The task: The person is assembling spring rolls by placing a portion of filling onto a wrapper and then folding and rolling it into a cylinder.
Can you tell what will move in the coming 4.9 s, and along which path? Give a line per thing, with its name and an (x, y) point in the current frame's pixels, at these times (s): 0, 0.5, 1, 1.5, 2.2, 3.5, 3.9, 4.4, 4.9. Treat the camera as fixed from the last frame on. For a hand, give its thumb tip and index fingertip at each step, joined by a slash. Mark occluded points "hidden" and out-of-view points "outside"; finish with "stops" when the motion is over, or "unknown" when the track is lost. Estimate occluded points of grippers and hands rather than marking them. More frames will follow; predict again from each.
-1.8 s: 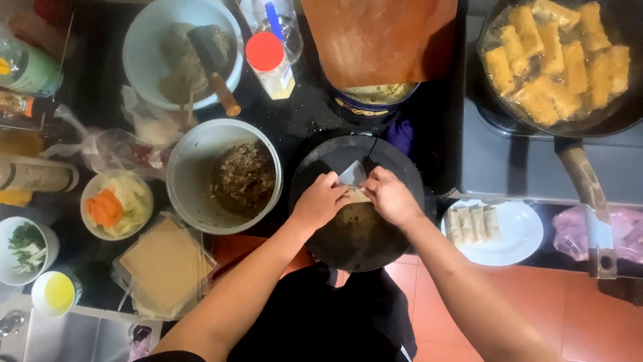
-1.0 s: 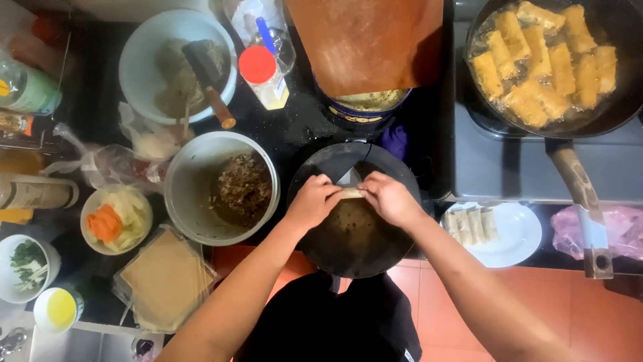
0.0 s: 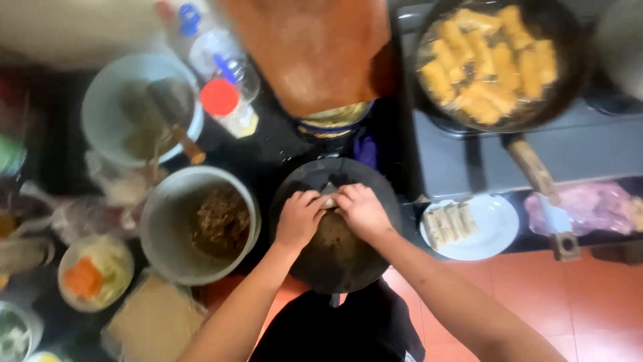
rolled spring roll: (330, 201) (325, 196) (325, 191) (322, 186) (400, 275) (498, 217) (487, 210) (483, 216) (485, 221)
left hand: (325, 211)/(327, 197) (323, 202)/(321, 188) (321, 191)/(322, 182) (325, 191)/(321, 181) (406, 280)/(408, 275) (463, 256)/(441, 252) (410, 292)/(390, 291) (401, 296)/(381, 294) (355, 309)/(347, 310)
right hand: (337, 212)/(336, 198) (333, 203)/(335, 195) (331, 190)/(333, 186) (330, 197)/(326, 180) (407, 273)/(400, 268) (493, 223)/(496, 213) (479, 216)/(480, 207) (479, 219)/(478, 209) (492, 237)/(495, 234)

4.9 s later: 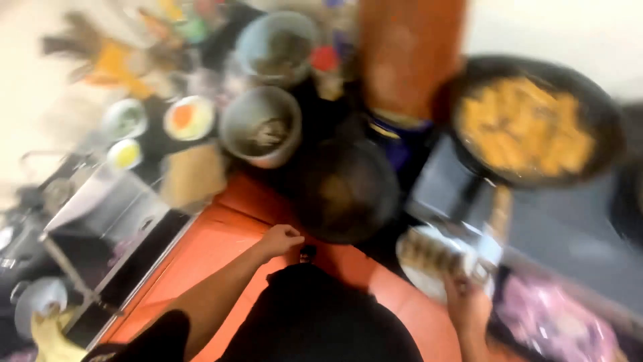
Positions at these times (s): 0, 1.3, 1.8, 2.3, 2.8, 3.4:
square rice paper wrapper: hidden hidden hidden (194, 170) (196, 171) (116, 107)
left hand: (304, 238)/(299, 239) (229, 171)/(211, 159) (199, 168)/(205, 169) (216, 177)/(213, 165) (207, 173)/(206, 179) (92, 114)/(84, 119)
right hand: (448, 277)/(455, 283) (299, 215)/(305, 216) (297, 221)/(304, 218) (291, 212)/(298, 209) (290, 211)/(295, 206) (251, 184)/(259, 181)

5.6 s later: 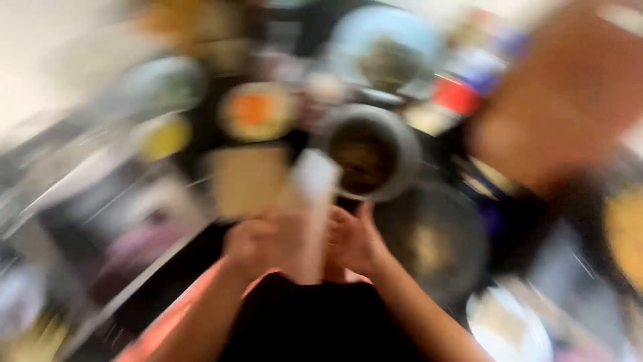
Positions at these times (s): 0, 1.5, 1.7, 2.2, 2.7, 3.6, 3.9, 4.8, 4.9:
square rice paper wrapper: (309, 214) (430, 250) stops
metal pot of meat filling: (368, 153) (369, 149) (368, 148) (368, 143) (366, 142) (366, 142) (366, 140) (379, 162) (379, 163)
metal spoon: hidden hidden hidden (344, 159) hidden hidden (354, 168) hidden hidden
left hand: (295, 230)/(298, 222) (325, 177)/(316, 175) (326, 170)/(322, 165) (328, 172)/(323, 165) (326, 171)/(321, 165) (328, 169)/(322, 163) (329, 166)/(323, 163) (327, 177)/(321, 177) (326, 178)/(321, 178)
right hand: (365, 204)/(335, 216) (364, 163)/(366, 160) (367, 145)/(365, 147) (349, 163)/(347, 168) (363, 178)/(358, 181) (350, 170)/(352, 175) (358, 166)/(358, 174) (373, 198)/(372, 196) (372, 201)/(371, 202)

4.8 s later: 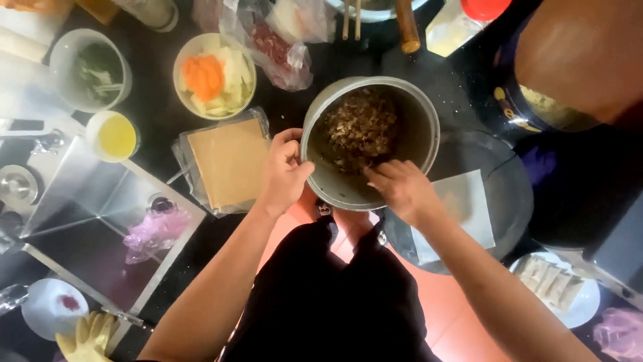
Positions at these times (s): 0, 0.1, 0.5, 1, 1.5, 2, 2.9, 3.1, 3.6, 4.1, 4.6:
metal pot of meat filling: (370, 143) (370, 144) (375, 158) (391, 162) (382, 161) (386, 162) (384, 158) (384, 163) (381, 169) (379, 163) (387, 151)
metal spoon: hidden hidden hidden (386, 192) (371, 187) (357, 196) (372, 175) (364, 192) (388, 191) (354, 187) (329, 183)
portion of meat filling: hidden hidden hidden hidden hidden hidden (354, 198) (349, 199) (349, 205) (334, 193) hidden
left hand: (308, 167)/(300, 169) (307, 168)/(301, 170) (305, 172)/(295, 178) (316, 173)/(306, 180) (312, 177)/(302, 183) (310, 172)/(300, 176) (312, 167)/(301, 173) (314, 171)/(303, 175) (313, 173)/(301, 178) (317, 166)/(305, 170) (325, 161)/(306, 163)
right hand: (370, 185)/(369, 178) (369, 190)/(369, 186) (380, 207)/(373, 202) (397, 213)/(389, 202) (387, 216)/(374, 201) (366, 220)/(358, 213) (388, 210)/(377, 192) (379, 209)/(368, 198) (401, 211)/(399, 208) (373, 210)/(370, 212) (335, 199)/(333, 192)

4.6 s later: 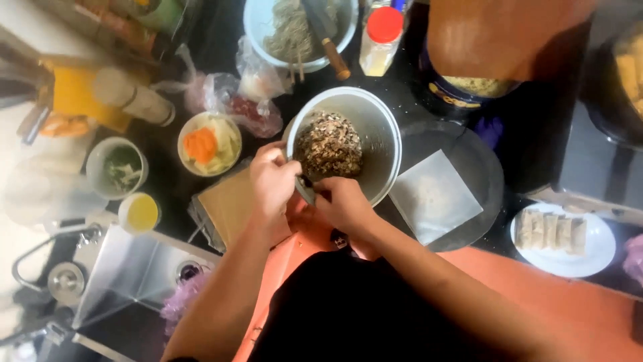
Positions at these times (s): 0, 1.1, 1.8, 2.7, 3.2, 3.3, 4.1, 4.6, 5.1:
square rice paper wrapper: (435, 197) (435, 197) (455, 189) (459, 188) (459, 190) (460, 191) (460, 191) (451, 194) (450, 186)
metal pot of meat filling: (344, 147) (326, 148) (325, 140) stops
metal spoon: (309, 186) (445, 162) (463, 211) (463, 205) (465, 203) (466, 208) (459, 214) (476, 180) hidden
portion of meat filling: hidden (415, 156) (431, 209) (417, 221) stops
left hand: (299, 168)/(285, 174) (291, 173)/(281, 175) (426, 228)/(409, 214) (430, 232)/(416, 219) (436, 232)/(423, 209) (442, 229)/(430, 205) (439, 229)/(424, 201) (428, 237)/(419, 199) (425, 239)/(407, 201)
right hand: (317, 197)/(315, 194) (479, 159)/(464, 160) (486, 219)/(479, 212) (485, 222)/(482, 214) (481, 223)/(480, 216) (482, 226)/(480, 220) (473, 228)/(469, 222) (510, 199)/(504, 193) (357, 147)/(359, 152)

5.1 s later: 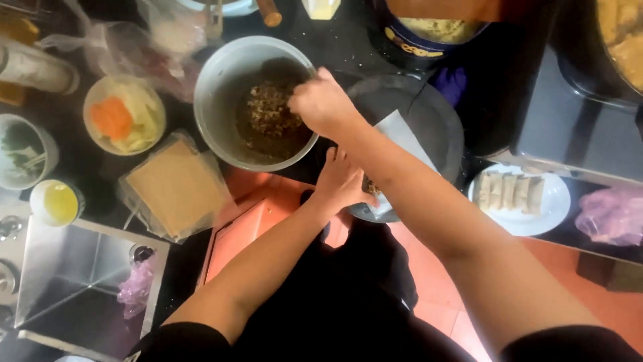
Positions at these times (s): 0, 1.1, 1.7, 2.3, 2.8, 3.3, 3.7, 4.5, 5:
square rice paper wrapper: (400, 151) (414, 143) (402, 139) (402, 145) stops
left hand: (378, 208)/(359, 167) (403, 167)/(398, 158) (387, 176)/(388, 156) (384, 182)/(386, 165) (385, 186)/(385, 171) (382, 165)/(375, 164) (383, 162)/(376, 162) (372, 157)/(362, 150) (371, 155)/(364, 151)
right hand: (297, 108)/(300, 113) (404, 164)/(410, 168) (398, 175)/(400, 160) (390, 187)/(399, 175) (388, 189)/(397, 180) (390, 170)/(397, 171) (391, 165)/(397, 167) (386, 172)/(391, 166) (386, 173)/(391, 167)

